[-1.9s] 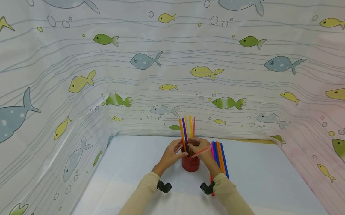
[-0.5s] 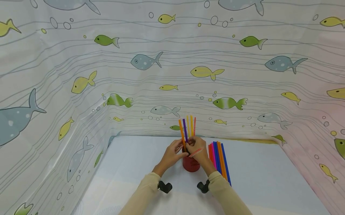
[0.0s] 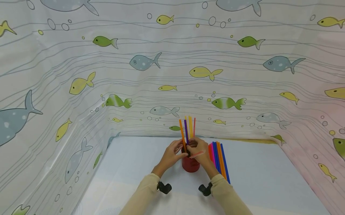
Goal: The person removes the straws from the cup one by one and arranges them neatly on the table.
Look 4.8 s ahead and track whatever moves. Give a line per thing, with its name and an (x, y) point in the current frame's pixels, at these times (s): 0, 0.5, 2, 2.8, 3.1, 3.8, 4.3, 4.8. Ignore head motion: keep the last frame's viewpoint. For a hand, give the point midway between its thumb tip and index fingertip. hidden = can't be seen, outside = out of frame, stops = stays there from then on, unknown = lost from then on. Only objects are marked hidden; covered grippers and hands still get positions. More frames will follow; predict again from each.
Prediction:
thick purple straw: (187, 137) (189, 138) (202, 131) (222, 124) (224, 134) (228, 152) (229, 162) (229, 166)
right hand: (184, 144) (185, 143) (198, 132) (218, 127) (220, 134) (225, 147) (226, 157) (226, 162)

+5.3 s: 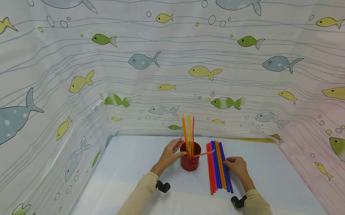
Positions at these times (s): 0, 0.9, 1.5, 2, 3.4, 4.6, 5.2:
thick orange straw: (186, 137) (186, 137) (186, 137) (186, 137) (182, 135) (189, 134) (203, 124)
right hand: (224, 162) (224, 161) (210, 144) (191, 138) (180, 143) (185, 136) (200, 124)

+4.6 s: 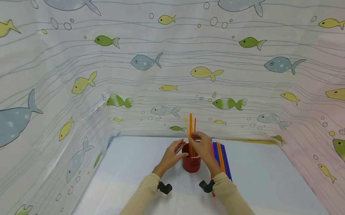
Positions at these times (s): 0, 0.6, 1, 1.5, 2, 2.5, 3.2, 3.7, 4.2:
thick orange straw: (191, 134) (206, 125) (221, 124) (230, 141) (231, 157) (233, 166) (234, 168) (234, 170) (235, 163)
right hand: (187, 136) (202, 125) (216, 123) (227, 136) (227, 151) (229, 159) (228, 163) (228, 164) (218, 152)

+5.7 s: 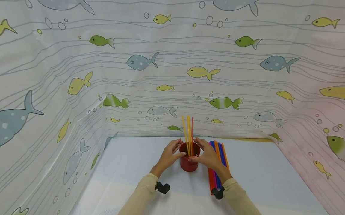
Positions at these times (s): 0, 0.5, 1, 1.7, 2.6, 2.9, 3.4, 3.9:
thin yellow straw: (185, 136) (185, 136) (189, 135) (192, 135) (183, 137) (180, 140) (178, 141) (178, 142)
thin red straw with white tip: (194, 158) (194, 158) (203, 156) (207, 146) (186, 139) (182, 139) (179, 139) (176, 139)
thin red straw: (192, 136) (192, 136) (193, 136) (195, 135) (186, 138) (183, 138) (187, 138) (190, 137)
pair of thin yellow straws: (189, 136) (189, 136) (191, 135) (193, 134) (184, 137) (182, 138) stops
left hand: (180, 147) (182, 148) (190, 142) (197, 138) (186, 133) (181, 133) (179, 137) (175, 140)

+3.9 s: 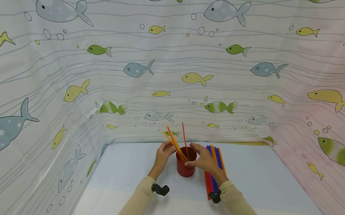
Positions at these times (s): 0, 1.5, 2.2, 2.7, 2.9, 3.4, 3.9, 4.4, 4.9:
thin yellow straw: (175, 146) (173, 144) (163, 132) (148, 123) (143, 121) (140, 128) (154, 152) (162, 168) (165, 173)
left hand: (172, 145) (167, 140) (154, 128) (138, 119) (132, 117) (127, 122) (146, 138) (158, 150) (162, 157)

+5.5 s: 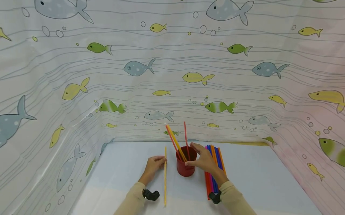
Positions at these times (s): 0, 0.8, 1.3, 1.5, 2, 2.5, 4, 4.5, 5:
thin red straw with white tip: (173, 142) (173, 142) (173, 142) (173, 142) (173, 142) (173, 142) (169, 140) (164, 135) (157, 131)
left hand: (163, 160) (164, 164) (163, 163) (162, 161) (165, 150) (170, 148) (168, 142) (161, 135) (154, 130)

